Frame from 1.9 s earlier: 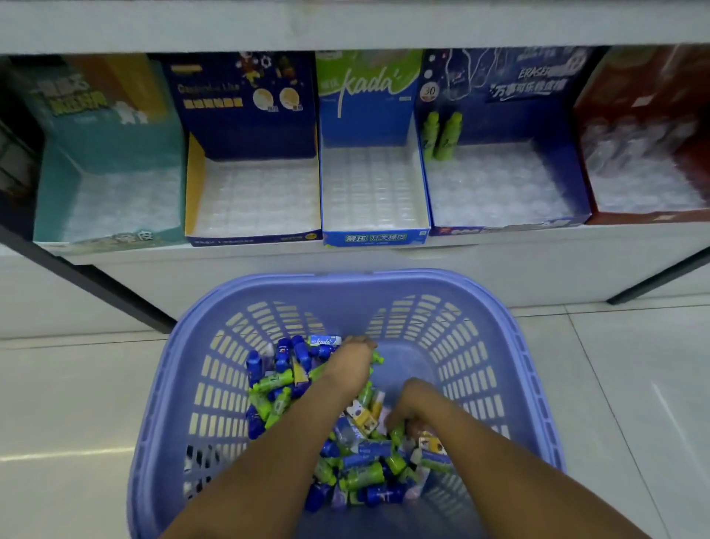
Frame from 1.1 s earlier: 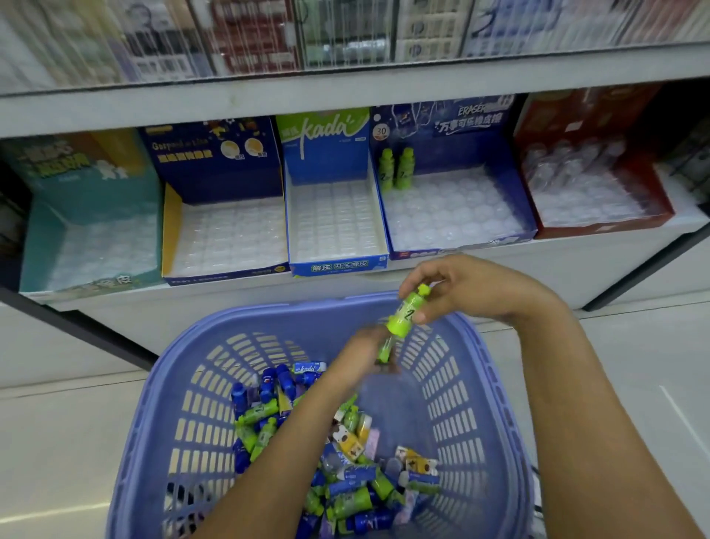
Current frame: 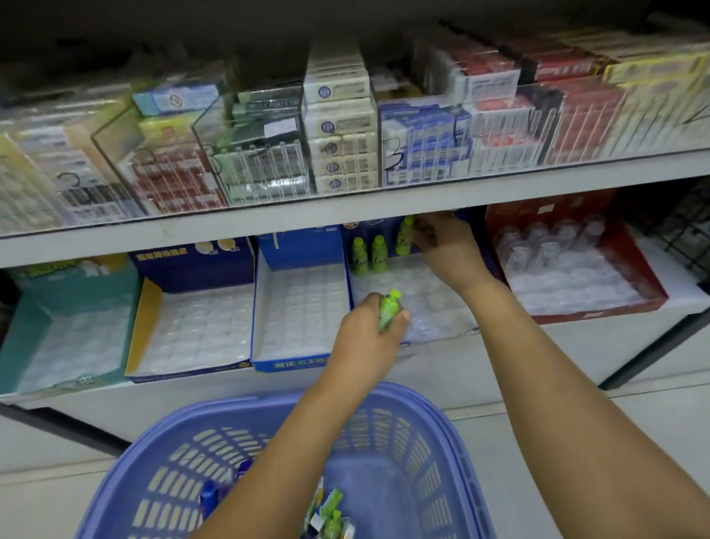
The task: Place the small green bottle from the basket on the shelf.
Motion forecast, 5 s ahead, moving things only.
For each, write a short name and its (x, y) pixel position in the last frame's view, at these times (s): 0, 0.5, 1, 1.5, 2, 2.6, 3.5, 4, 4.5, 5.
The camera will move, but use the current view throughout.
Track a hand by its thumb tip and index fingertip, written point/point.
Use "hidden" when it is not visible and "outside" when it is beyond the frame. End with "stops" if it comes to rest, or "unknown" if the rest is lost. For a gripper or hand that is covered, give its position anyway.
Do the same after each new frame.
small green bottle: (405, 237) (398, 250) stops
small green bottle: (388, 310) (387, 309) (376, 286) (400, 270) (419, 246) (419, 248) (367, 267) (360, 271) stops
left hand: (402, 304)/(394, 308) (403, 303)/(394, 310) (392, 290)/(383, 283) (411, 284)/(406, 252) (418, 339)/(416, 302) (419, 341)/(416, 302) (404, 368)/(406, 319) (383, 389)/(388, 359) outside/(296, 515) (286, 509)/(282, 508)
right hand: (414, 233)/(408, 234) (407, 245)/(398, 235) (390, 262)/(385, 269) (408, 259)/(409, 252) (423, 244)/(419, 222) (417, 256)/(417, 237) (363, 270)/(369, 251) (358, 286)/(366, 272) (338, 501)/(333, 487) (329, 513)/(326, 507)

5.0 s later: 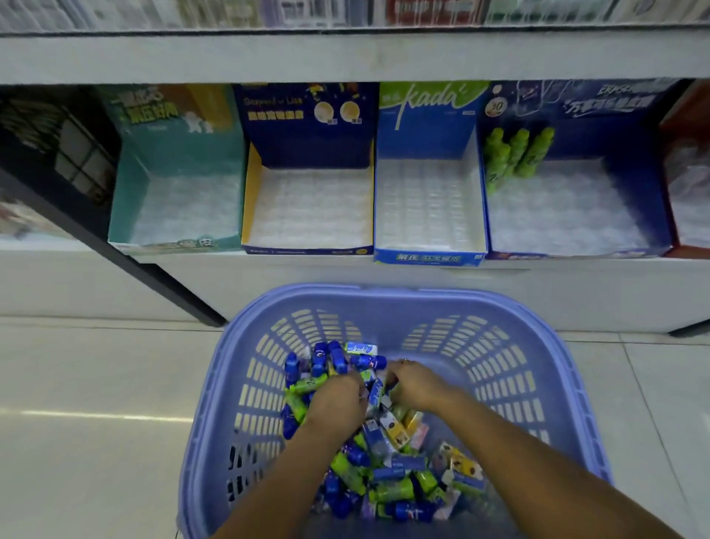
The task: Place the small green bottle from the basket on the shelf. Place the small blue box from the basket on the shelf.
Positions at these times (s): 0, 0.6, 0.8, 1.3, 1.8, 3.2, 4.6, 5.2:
small blue and green Kada box: hidden (414, 394) (424, 366) (505, 209) (460, 139) (394, 140) (392, 146) (392, 146)
small blue and green Kada box: hidden (388, 380) (391, 362) (417, 252) (348, 227) (362, 214) (413, 150) (412, 146)
left hand: (362, 386)/(357, 384) (380, 393)/(368, 386) (394, 377)/(376, 386) (412, 269)/(408, 252) (347, 207)/(356, 218) (371, 220)/(374, 212) (421, 284)/(432, 227) (359, 393)/(357, 381)
right hand: (396, 395)/(392, 391) (424, 388)/(429, 395) (428, 367)/(426, 365) (501, 221)/(491, 199) (463, 145)/(469, 118) (398, 131)/(396, 129) (415, 136)/(414, 134) (401, 403)/(424, 409)

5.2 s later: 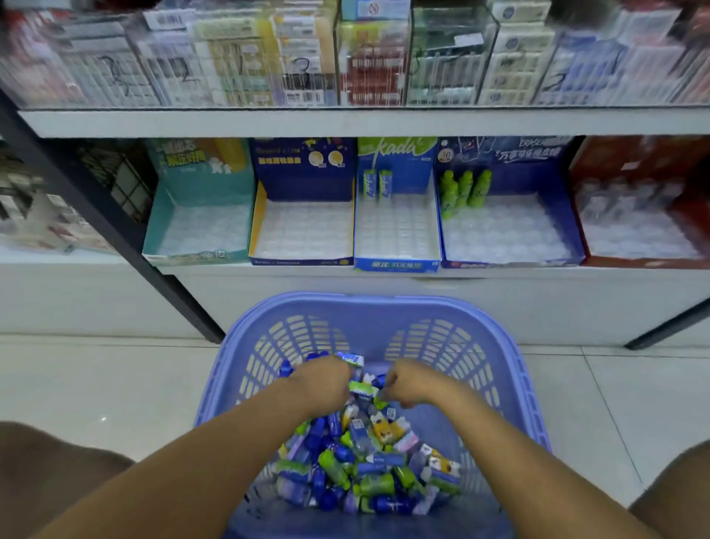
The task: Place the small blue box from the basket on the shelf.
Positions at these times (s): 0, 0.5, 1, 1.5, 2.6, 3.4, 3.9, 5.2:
small blue and green Kada box: (363, 389) (358, 387) (386, 384) (396, 373) (379, 172) (370, 187) stops
small blue and green Kada box: (349, 359) (349, 359) (357, 358) (354, 363) (337, 228) (354, 208) (389, 186) (385, 191)
left hand: (343, 384)/(342, 377) (324, 419)/(325, 408) (342, 377)/(352, 347) (336, 375)/(346, 350) (344, 215)/(353, 217) (356, 214)/(352, 209) (377, 274)/(388, 237) (347, 378)/(351, 372)
right hand: (381, 396)/(399, 398) (367, 398)/(362, 379) (386, 391)/(388, 386) (393, 373)/(389, 367) (386, 168)/(388, 162) (363, 188)/(361, 182) (395, 172)/(393, 167) (395, 400)/(393, 402)

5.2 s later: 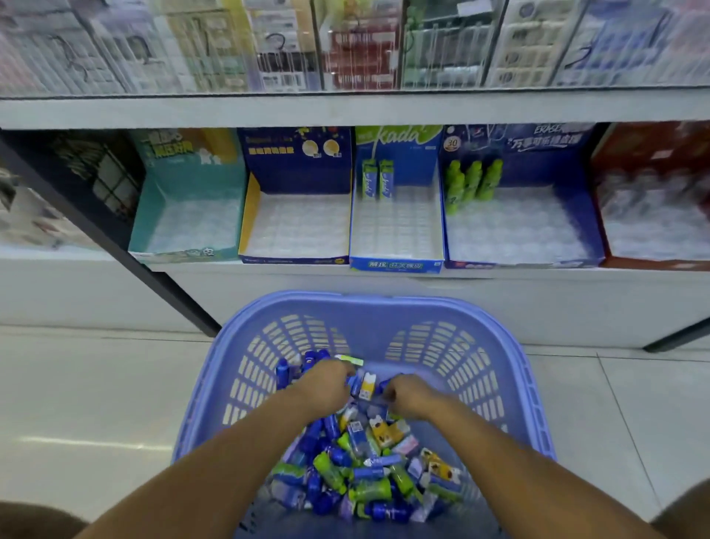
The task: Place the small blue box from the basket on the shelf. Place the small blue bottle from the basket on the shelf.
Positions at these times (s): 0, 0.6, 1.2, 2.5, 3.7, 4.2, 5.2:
small blue bottle with clear cap: hidden (380, 407) (410, 354) (328, 180) hidden hidden (336, 186)
small blue bottle with clear cap: hidden hidden (390, 368) (253, 226) (308, 178) (314, 189) (313, 187)
left hand: (344, 381)/(349, 374) (359, 377)/(353, 365) (386, 366)/(381, 371) (255, 228)/(248, 223) (296, 227)/(295, 195) (299, 293)/(314, 242) (340, 407)/(332, 401)
right hand: (395, 403)/(393, 405) (390, 416)/(392, 413) (413, 358)/(404, 342) (330, 169)/(325, 164) (306, 170)/(306, 163) (313, 177)/(321, 175) (364, 467)/(354, 424)

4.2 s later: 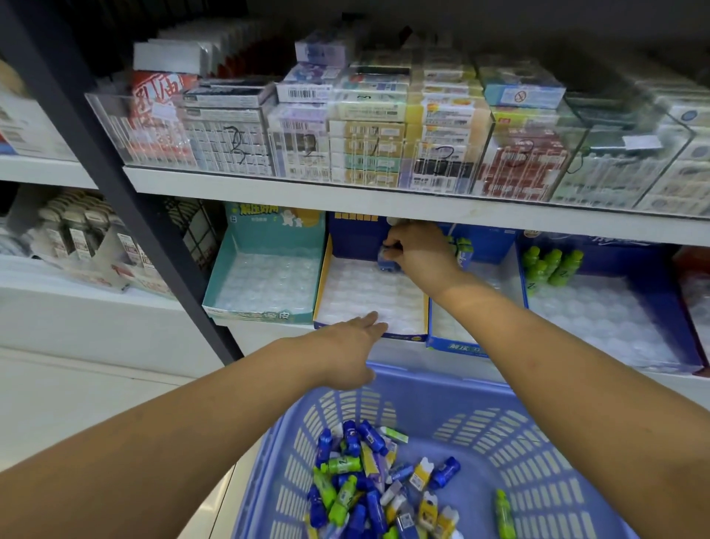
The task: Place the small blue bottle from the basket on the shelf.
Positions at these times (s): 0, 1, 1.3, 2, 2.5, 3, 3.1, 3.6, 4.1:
small blue bottle with clear cap: hidden hidden (431, 508) (470, 491) (448, 360) (410, 268) stops
small blue and green Kada box: hidden hidden hidden (448, 526) (403, 373) (325, 306) (323, 312) (346, 309) (456, 261)
left hand: (376, 369)/(390, 314) (395, 497)/(382, 487) (401, 482)/(402, 468) (449, 536)/(436, 530) (407, 373)/(392, 385) (318, 302)/(328, 310) (314, 304)/(324, 317) (332, 317)/(341, 299) (400, 354)/(399, 305)
right hand: (389, 248)/(395, 245) outside/(402, 517) (444, 511)/(439, 508) (470, 478)/(474, 482) (458, 355)/(460, 341) (412, 258)/(411, 246) (413, 259)/(412, 247) (374, 272)/(375, 289) (466, 260)/(469, 251)

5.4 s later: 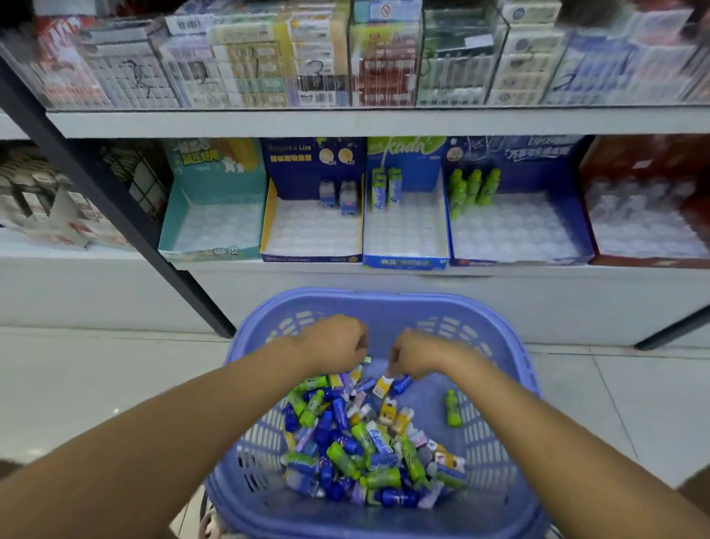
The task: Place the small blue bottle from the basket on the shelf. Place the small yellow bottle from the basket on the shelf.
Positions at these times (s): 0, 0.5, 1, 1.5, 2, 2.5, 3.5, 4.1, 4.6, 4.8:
small yellow bottle with white cap: (402, 420) (398, 414) (393, 407) (400, 301) (307, 191) (286, 188) (287, 194) stops
small yellow bottle with white cap: (387, 411) (373, 374) (355, 329) (334, 272) (261, 239) (257, 262) (307, 183) (308, 194) stops
left hand: (361, 343)/(363, 342) (357, 447)/(370, 396) (374, 376)/(371, 394) (346, 253)/(346, 265) (267, 221)/(276, 236) (259, 253)/(271, 257) (286, 256)/(289, 229) (292, 280)/(296, 240) (330, 337)/(328, 340) (354, 380)/(352, 385)
right hand: (384, 373)/(399, 372) (371, 400)/(386, 404) (376, 392)/(385, 401) (367, 292)/(384, 290) (307, 190)/(306, 184) (287, 184)/(286, 176) (305, 168)/(304, 167) (316, 180)/(315, 181) (379, 371)/(387, 368) (408, 436)/(412, 418)

